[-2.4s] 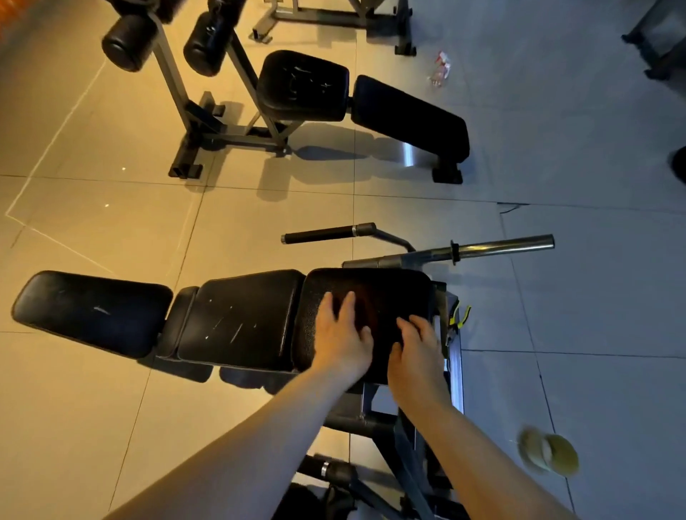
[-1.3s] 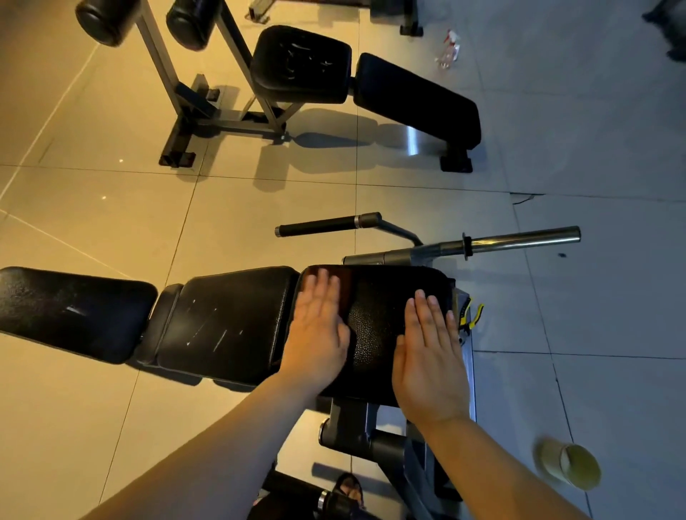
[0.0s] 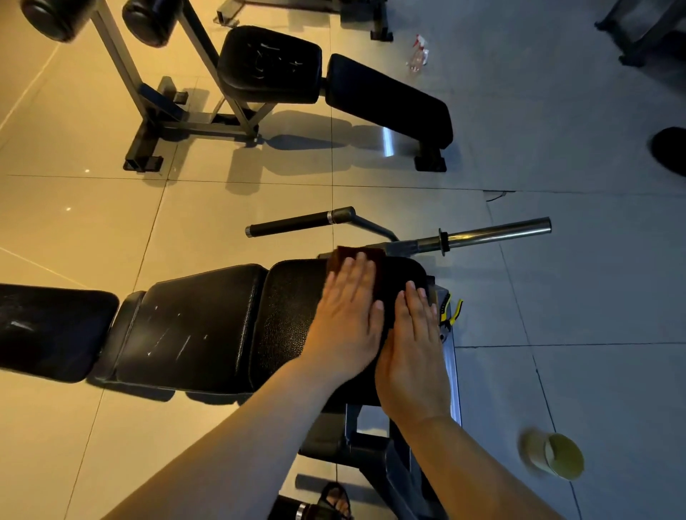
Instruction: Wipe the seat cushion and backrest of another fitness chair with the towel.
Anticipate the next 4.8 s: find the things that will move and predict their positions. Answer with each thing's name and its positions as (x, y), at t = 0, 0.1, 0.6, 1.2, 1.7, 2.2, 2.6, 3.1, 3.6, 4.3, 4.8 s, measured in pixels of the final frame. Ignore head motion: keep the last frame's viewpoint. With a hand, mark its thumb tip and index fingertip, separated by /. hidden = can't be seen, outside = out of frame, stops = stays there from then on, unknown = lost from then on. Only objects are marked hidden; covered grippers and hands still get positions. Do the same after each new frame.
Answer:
reddish-brown towel: (357, 266) (364, 273) (351, 264) (373, 288) (336, 312) (285, 302) (274, 313) (276, 317) (242, 322) (190, 329) (189, 340)
left hand: (380, 298)/(369, 257) (373, 309)/(373, 265) (353, 292)/(351, 245) (383, 334)/(391, 290) (337, 361)/(345, 310) (291, 333)/(288, 289) (281, 347)/(274, 300) (294, 346)/(286, 301) (240, 368)/(245, 318) (201, 362)/(197, 321) (195, 362)/(193, 327)
right hand: (389, 327)/(403, 289) (395, 327)/(408, 290) (399, 332)/(408, 291) (400, 334)/(409, 294) (390, 336)/(396, 298) (386, 334)/(393, 298) (383, 336)/(391, 298) (378, 337)/(390, 299) (266, 349)/(285, 312) (225, 329)/(245, 294) (221, 330)/(245, 295)

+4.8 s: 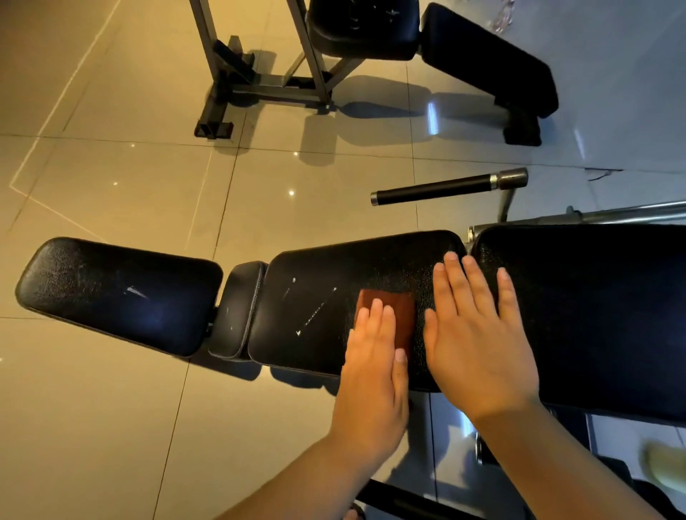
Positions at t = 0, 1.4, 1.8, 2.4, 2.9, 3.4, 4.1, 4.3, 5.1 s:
reddish-brown towel: (385, 318) (344, 302) (337, 309) (333, 268) (337, 278) (316, 311) (313, 290) (305, 280) (299, 291)
left hand: (398, 347)/(386, 303) (351, 330)/(350, 285) (344, 339)/(355, 303) (341, 283)/(341, 245) (354, 302)/(363, 264) (327, 335)/(337, 299) (334, 312)/(338, 275) (315, 292)/(315, 257) (307, 304)/(309, 270)
right hand: (433, 308)/(449, 266) (394, 296)/(422, 259) (386, 298)/(413, 259) (380, 299)/(395, 258) (378, 300)/(393, 256) (360, 303)/(375, 260) (333, 314)/(362, 260) (342, 301)/(356, 260) (329, 300)/(340, 260)

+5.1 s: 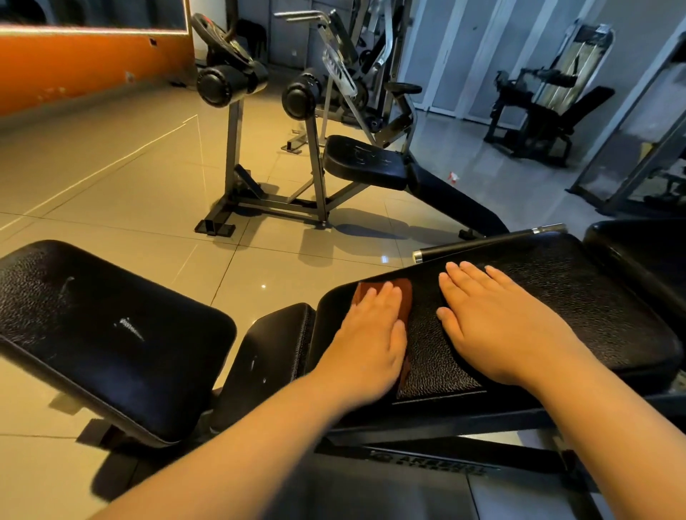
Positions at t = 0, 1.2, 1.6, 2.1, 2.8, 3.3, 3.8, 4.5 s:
reddish-brown towel: (384, 307) (344, 300) (347, 303) (348, 307) (343, 314) (390, 312) (449, 291) (415, 317)
left hand: (400, 318)/(396, 282) (358, 306)/(351, 279) (365, 308)/(357, 279) (370, 321)/(364, 286) (362, 318)/(359, 290) (366, 334)/(371, 296) (367, 335)/(367, 307) (363, 340)/(368, 309)
right hand: (439, 302)/(440, 262) (408, 321)/(409, 274) (387, 318)/(397, 279) (376, 326)/(386, 285) (391, 375)/(382, 345) (396, 363)/(412, 339) (460, 317)/(458, 281) (438, 345)/(422, 295)

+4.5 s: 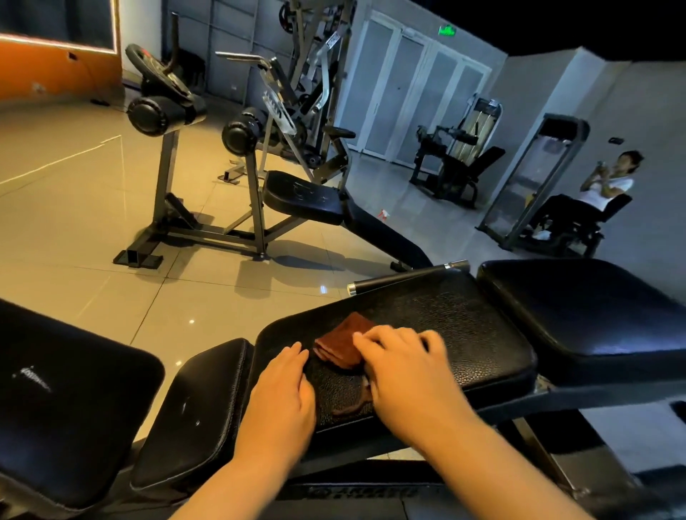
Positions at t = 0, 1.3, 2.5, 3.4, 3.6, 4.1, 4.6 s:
reddish-brown towel: (348, 345) (447, 279) (400, 295) (324, 332) (348, 318) (349, 318) (396, 323)
left hand: (302, 371)/(307, 340) (327, 365)/(337, 338) (325, 363)/(334, 336) (307, 358)/(293, 319) (308, 357)/(300, 317) (314, 361)/(320, 329) (317, 363)/(324, 333)
right hand: (368, 369)/(354, 325) (451, 290)/(453, 268) (395, 318)/(395, 291) (328, 358)/(317, 327) (357, 339)/(346, 306) (353, 345)/(342, 307) (419, 330)/(390, 304)

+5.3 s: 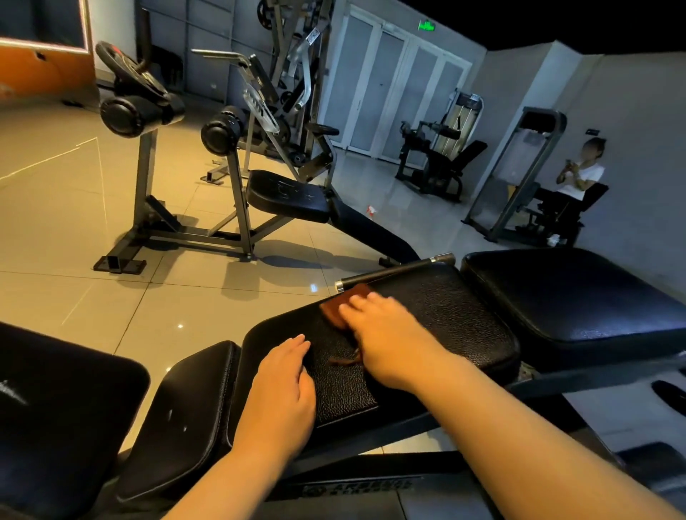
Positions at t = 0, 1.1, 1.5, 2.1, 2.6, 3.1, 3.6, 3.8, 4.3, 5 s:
reddish-brown towel: (348, 310) (300, 337) (273, 365) (307, 375) (275, 345) (284, 330) (319, 341) (303, 339) (293, 336) (288, 345)
left hand: (303, 364)/(311, 334) (259, 405)/(261, 369) (254, 386)/(249, 356) (308, 362)/(299, 331) (288, 333)/(274, 310) (309, 325)/(296, 297) (341, 346)/(335, 308) (314, 331)/(306, 304) (331, 337)/(317, 306) (299, 339)/(283, 325)
right hand: (361, 336)/(340, 296) (307, 360)/(297, 332) (276, 398)/(265, 373) (354, 353)/(343, 326) (362, 367)/(353, 344) (366, 378)/(358, 355) (354, 354)/(351, 325) (358, 367)/(357, 344) (358, 362)/(356, 341) (412, 364)/(403, 343)

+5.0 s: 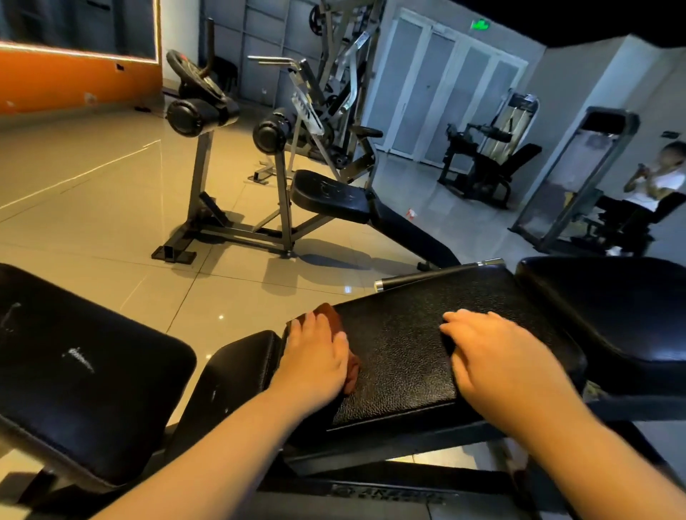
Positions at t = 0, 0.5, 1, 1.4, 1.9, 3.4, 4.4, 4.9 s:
reddish-brown towel: (328, 339) (369, 309) (466, 278) (345, 348) (291, 378) (215, 397) (241, 366) (231, 361)
left hand: (340, 333)/(324, 319) (391, 305)/(376, 306) (492, 287)/(488, 263) (355, 341)/(352, 312) (306, 392)/(307, 353) (210, 377)/(218, 365) (244, 372)/(246, 344) (232, 359)/(233, 339)
right hand: (459, 370)/(448, 347) (521, 332)/(503, 313) (527, 331)/(506, 313) (529, 339)/(510, 321) (325, 396)/(327, 370) (245, 411)/(272, 390) (254, 408)/(282, 380) (249, 404)/(274, 381)

